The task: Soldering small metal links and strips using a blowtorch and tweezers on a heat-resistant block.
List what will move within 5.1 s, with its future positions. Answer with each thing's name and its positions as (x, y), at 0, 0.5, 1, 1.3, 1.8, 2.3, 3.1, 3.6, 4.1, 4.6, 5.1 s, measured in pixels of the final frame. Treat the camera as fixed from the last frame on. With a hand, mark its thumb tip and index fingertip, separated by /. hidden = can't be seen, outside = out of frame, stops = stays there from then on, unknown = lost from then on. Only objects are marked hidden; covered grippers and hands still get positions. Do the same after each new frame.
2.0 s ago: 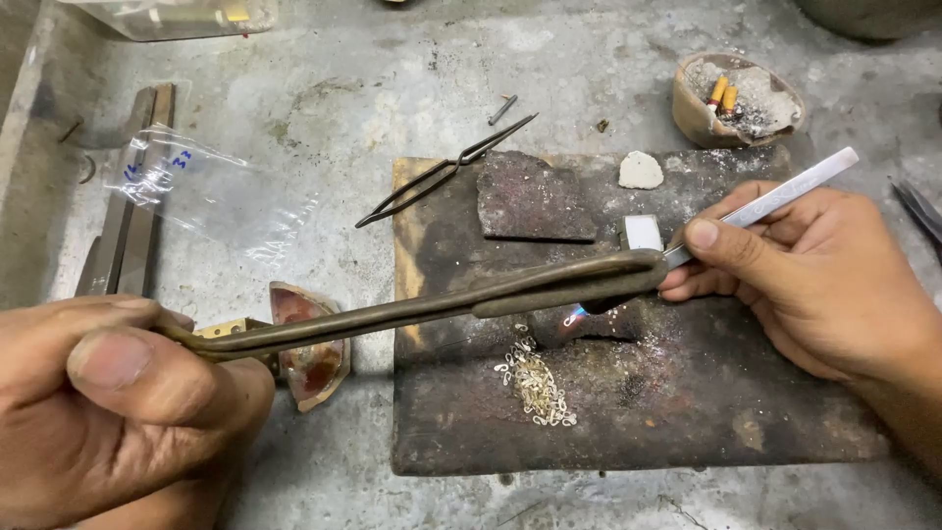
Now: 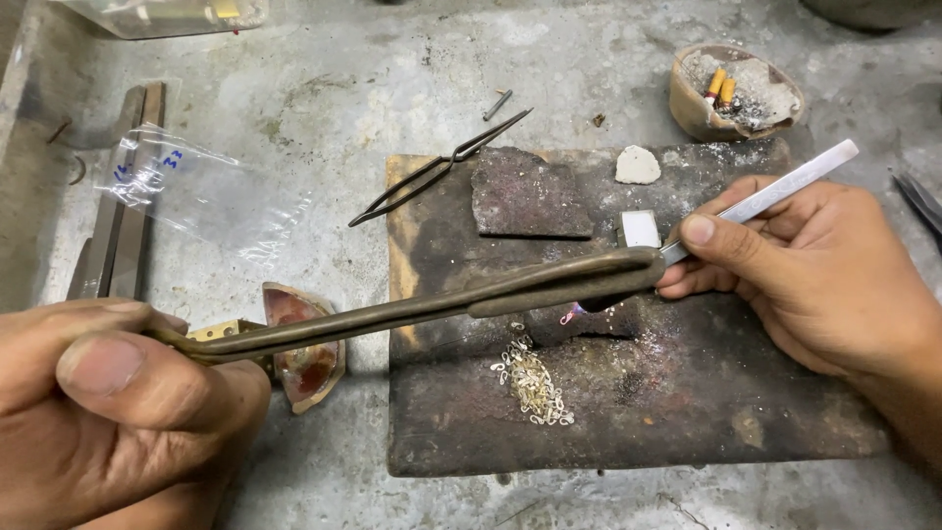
brass blowtorch: hidden (396, 312) (395, 309) (348, 235) (339, 225) (251, 153) (228, 143) (242, 136) (232, 140) (240, 145) (238, 148)
long steel tweezers: (726, 219) (726, 218) (728, 218) (723, 222) (721, 221) (731, 216) (673, 266) (667, 292) (679, 292) (691, 335) (689, 297)
small metal link: (567, 317) (567, 317) (567, 317) (567, 317) (567, 317) (567, 317) (487, 282) (485, 271) hidden hidden hidden
right hand: (693, 227)/(686, 232) (695, 226)/(691, 232) (696, 227)/(690, 232) (695, 226)/(689, 232) (694, 226)/(689, 232) (682, 220)/(673, 237) (587, 292)/(601, 264) (592, 310)/(587, 279) (640, 320)/(656, 272) (622, 355)/(649, 313) (651, 320)/(675, 284)

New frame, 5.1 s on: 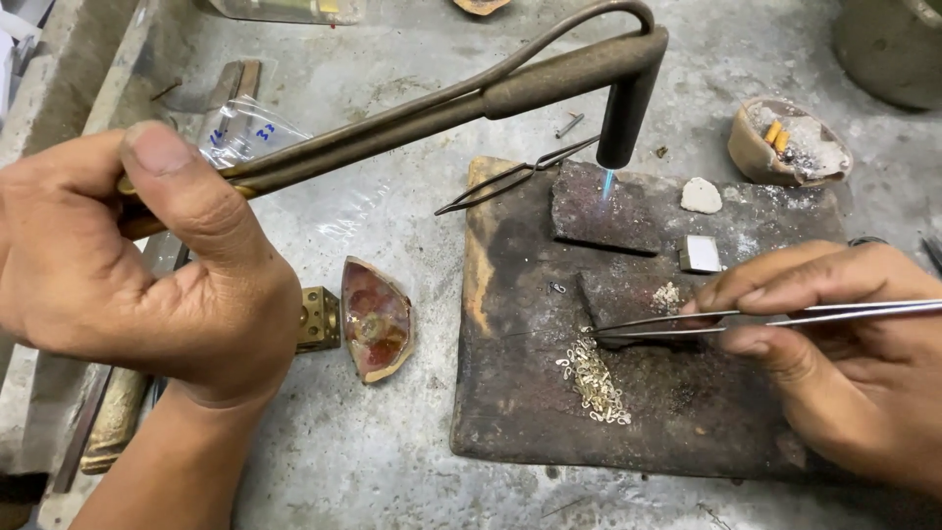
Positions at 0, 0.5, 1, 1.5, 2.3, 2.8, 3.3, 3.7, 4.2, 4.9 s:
brass blowtorch: (395, 127) (389, 116) (404, 138) (402, 160) (460, 257) (484, 254) (480, 256) (490, 262) (475, 220) (462, 213)
long steel tweezers: (773, 317) (739, 319) (831, 303) (852, 303) (836, 289) (833, 291) (830, 290) (830, 279) (891, 291) (882, 293)
small metal link: (587, 330) (586, 333) (633, 324) (638, 315) (639, 324) stops
left hand: (138, 131)/(187, 203) (122, 120)/(163, 164) (141, 142)/(189, 180) (152, 167)/(207, 211) (230, 231)/(264, 281) (276, 227)/(282, 255) (266, 240)/(282, 264) (273, 233)/(287, 274) (251, 196)/(263, 225) (249, 193)/(264, 224)
right hand: (732, 335)/(759, 304) (638, 353)/(657, 313) (749, 331)/(752, 313) (806, 325)/(830, 293) (803, 306)/(818, 277) (795, 310)/(816, 284) (797, 304)/(813, 284) (806, 294)/(815, 271) (871, 313)/(853, 291) (861, 314)/(832, 304)

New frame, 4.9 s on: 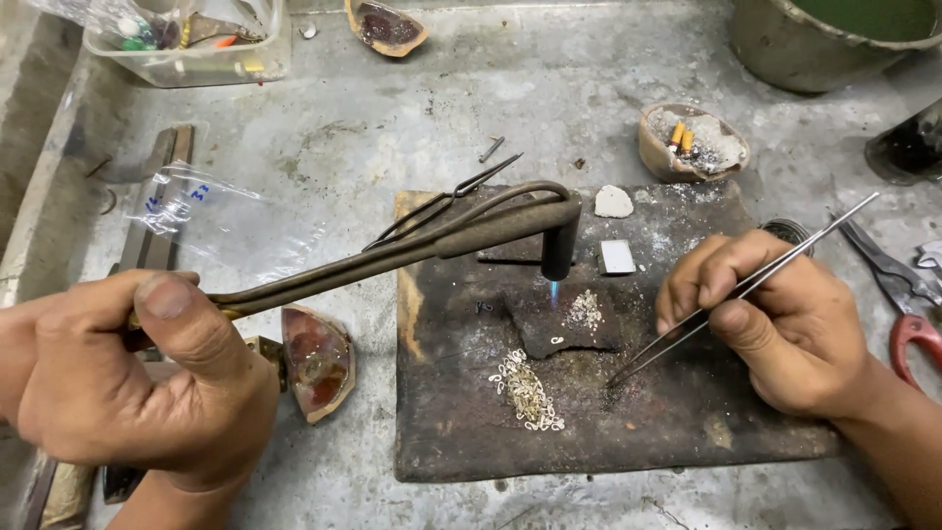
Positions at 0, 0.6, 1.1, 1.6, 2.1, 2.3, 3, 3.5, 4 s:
brass blowtorch: (371, 262) (371, 262) (418, 319) (429, 351) (431, 348) (429, 343) (423, 326) (419, 321) (381, 298)
long steel tweezers: (743, 290) (741, 293) (740, 264) (742, 268) (736, 262) (737, 259) (739, 255) (744, 253) (775, 222)
left hand: (148, 281)/(181, 300) (152, 281)/(182, 297) (200, 325)/(229, 342) (203, 348)/(216, 350) (205, 351)/(221, 348) (213, 342)/(228, 345) (202, 332)/(226, 329) (195, 321)/(243, 360) (130, 332)/(186, 326)
right hand: (727, 312)/(710, 303) (727, 315)/(710, 303) (719, 280)/(718, 263) (720, 283)/(717, 267) (716, 276)/(714, 256) (715, 276)/(712, 257) (716, 276)/(711, 258) (725, 272)/(718, 255) (753, 209)/(760, 213)

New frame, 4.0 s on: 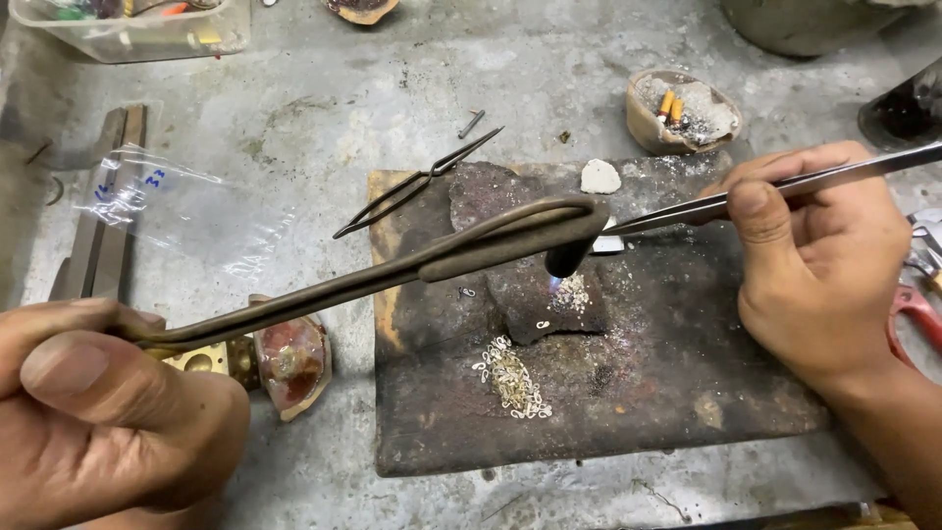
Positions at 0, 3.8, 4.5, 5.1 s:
brass blowtorch: (347, 286) (353, 294) (391, 329) (373, 315)
long steel tweezers: (765, 191) (691, 220) stops
left hand: (48, 336)/(129, 324) (130, 339)/(130, 318) (116, 354)/(125, 343) (111, 349)/(127, 376)
right hand: (742, 178)/(749, 182) (666, 222)/(678, 225) (660, 220)/(661, 225) (667, 218)/(670, 224)

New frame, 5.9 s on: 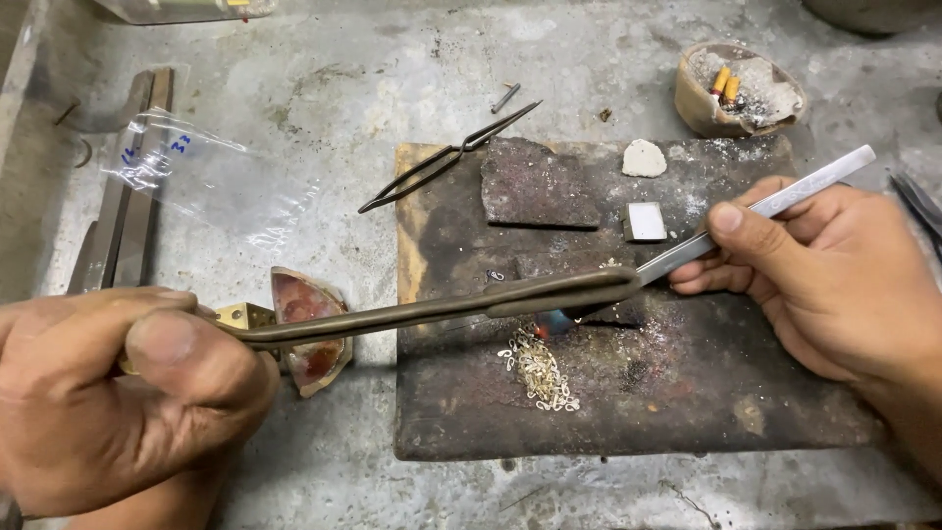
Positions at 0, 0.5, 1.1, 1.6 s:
left hand: (186, 309)/(163, 393) (114, 298)/(153, 395) (114, 337)/(125, 321) (106, 318)/(125, 387)
right hand: (723, 213)/(709, 229) (711, 211)/(692, 227) (709, 211)/(690, 224) (711, 212)/(698, 221)

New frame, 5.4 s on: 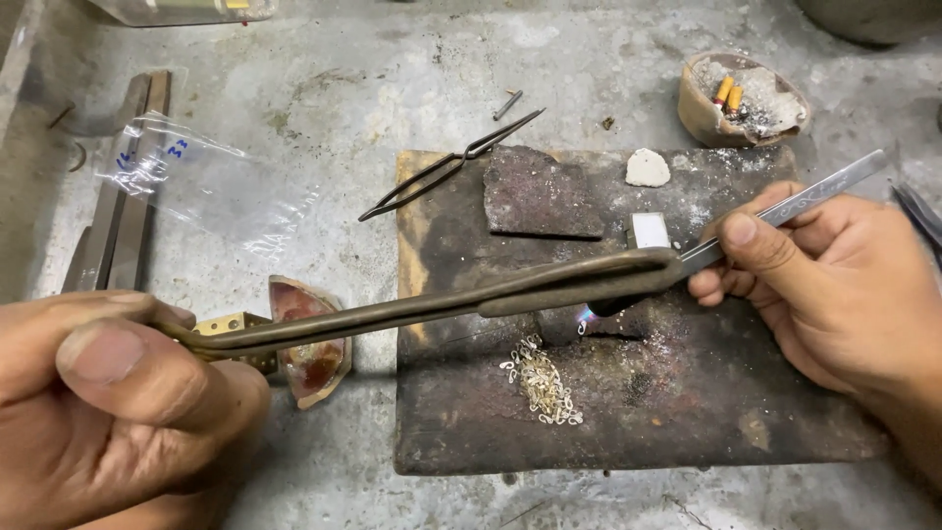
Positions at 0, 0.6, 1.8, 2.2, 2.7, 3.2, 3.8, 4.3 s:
brass blowtorch: (405, 311) (422, 311) (388, 308) (408, 331) (409, 332) (411, 331) (405, 323) (409, 339)
left hand: (145, 331)/(91, 407) (90, 323)/(145, 337) (87, 330)/(156, 317) (94, 344)/(144, 363) (83, 345)/(138, 343) (84, 346)/(134, 334) (80, 335)/(144, 353) (64, 360)/(123, 343)
right hand: (737, 224)/(725, 244) (734, 224)/(733, 248) (729, 226)/(728, 247) (721, 227)/(718, 246) stops

